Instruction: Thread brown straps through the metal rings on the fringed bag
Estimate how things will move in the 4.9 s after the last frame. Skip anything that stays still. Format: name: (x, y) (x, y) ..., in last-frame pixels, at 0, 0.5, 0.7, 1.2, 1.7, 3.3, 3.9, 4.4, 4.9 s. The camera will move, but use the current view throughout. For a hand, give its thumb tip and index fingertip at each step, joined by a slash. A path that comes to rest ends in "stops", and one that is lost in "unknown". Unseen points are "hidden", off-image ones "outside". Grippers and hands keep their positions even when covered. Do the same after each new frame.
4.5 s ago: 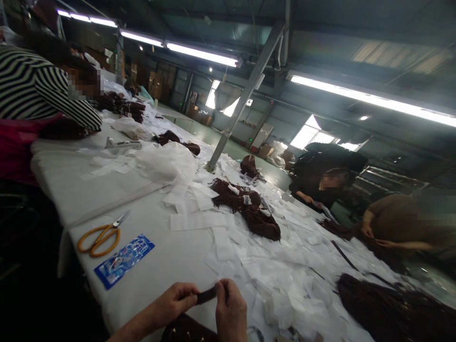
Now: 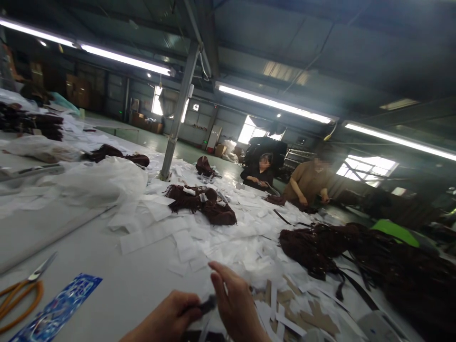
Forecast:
paper-wrapped brown strap with buckle: (207, 306) (195, 303) (193, 304) (194, 303) (182, 302) (185, 300) (189, 302) (191, 304) (184, 301)
left hand: (200, 310)/(191, 324) (186, 308)/(191, 318) (184, 311)/(176, 330) (187, 309)/(181, 324) (172, 280)/(172, 307) (177, 294)/(183, 293) (186, 301)/(190, 301) (190, 307)/(190, 315) (188, 299)/(194, 304)
right hand: (214, 275)/(207, 271) (213, 263)/(212, 278) (210, 267)/(208, 279) (214, 269)/(210, 280) (202, 274)/(192, 280) (188, 297)/(180, 303) (194, 305)/(188, 302) (189, 309)/(193, 289) (188, 297)/(185, 296)

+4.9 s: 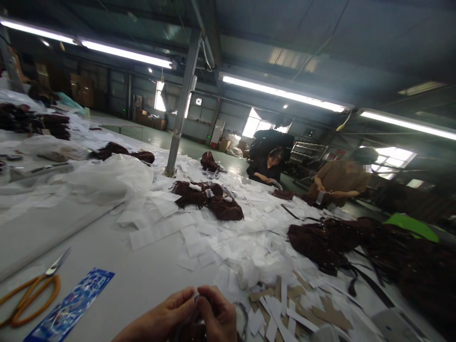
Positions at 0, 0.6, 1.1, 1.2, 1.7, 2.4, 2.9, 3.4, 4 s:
paper-wrapped brown strap with buckle: (196, 299) (192, 319) (192, 323) (194, 334) (211, 329) outside (257, 306) (243, 308) (231, 335)
left hand: (200, 298)/(206, 303) (200, 313)/(198, 320) (200, 309)/(200, 318) (205, 322)/(203, 329) (202, 307)/(193, 319) (194, 316)/(182, 323) (263, 308)/(251, 319) (243, 304)/(228, 309) outside
right hand: (200, 296)/(196, 294) (201, 317)/(189, 300) (209, 317)/(197, 305) (212, 320)/(199, 313) outside outside (268, 298)/(258, 289) (260, 295)/(255, 292) outside/(241, 333)

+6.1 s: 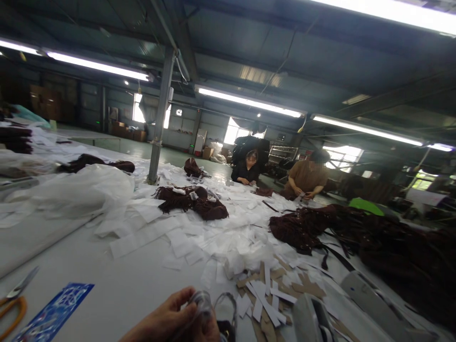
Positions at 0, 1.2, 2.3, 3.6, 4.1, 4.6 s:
paper-wrapped brown strap with buckle: (201, 304) (190, 319) (194, 325) (185, 305) (187, 305) (193, 311)
cardboard strip: hidden hidden hidden (258, 286) (200, 316) (196, 307)
left hand: (199, 301)/(200, 304) (190, 309)/(190, 329) unknown
right hand: (198, 306)/(194, 299) (197, 325)/(192, 315) (189, 341)/(187, 320) (257, 296)/(255, 299) (204, 324)/(198, 323) (206, 311)/(192, 319)

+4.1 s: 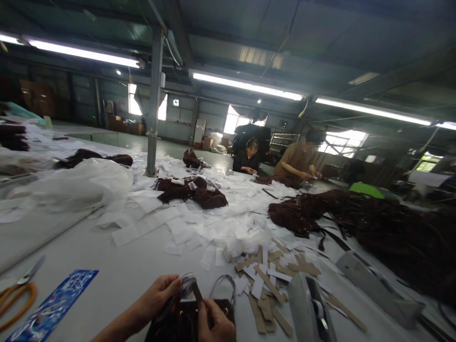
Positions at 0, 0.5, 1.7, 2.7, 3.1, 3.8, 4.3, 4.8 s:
paper-wrapped brown strap with buckle: (185, 285) (191, 290) (196, 283) (190, 297) (192, 294) (196, 287) (198, 283) (199, 293)
cardboard strip: (198, 294) (194, 287) (191, 286) (199, 299) (200, 295) (199, 277) (200, 275) (201, 289)
left hand: (185, 277)/(182, 293) (191, 290)/(185, 305) (194, 281)/(189, 288) (195, 288)/(195, 290) (194, 289)/(199, 291) (196, 288)/(204, 284) (202, 276)/(207, 279) (202, 288)/(201, 290)
right hand: (202, 301)/(196, 301) (203, 290)/(191, 297) (203, 286)/(200, 286) (196, 301)/(191, 290) (199, 300)/(195, 292) (203, 290)/(198, 284) (208, 283)/(201, 283) (210, 304)/(203, 277)

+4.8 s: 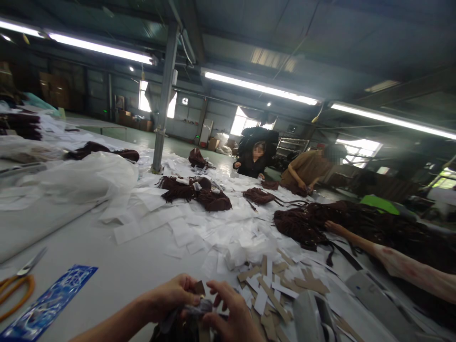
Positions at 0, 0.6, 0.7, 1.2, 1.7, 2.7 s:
paper-wrapped brown strap with buckle: (199, 308) (199, 311) (203, 311) (202, 307) (208, 299) (204, 298)
cardboard strip: (202, 303) (205, 298) (204, 297) (201, 299) (204, 300) (204, 292)
left hand: (204, 303)/(202, 304) (205, 307)/(210, 305) (204, 313)/(212, 304) (208, 299)/(205, 309) (210, 297)/(206, 296) (204, 309)/(202, 310)
right hand: (210, 320)/(205, 289) (207, 320)/(200, 304) (206, 321)/(200, 303) (203, 309)/(207, 295) (205, 298)/(212, 287) (207, 302)/(212, 284)

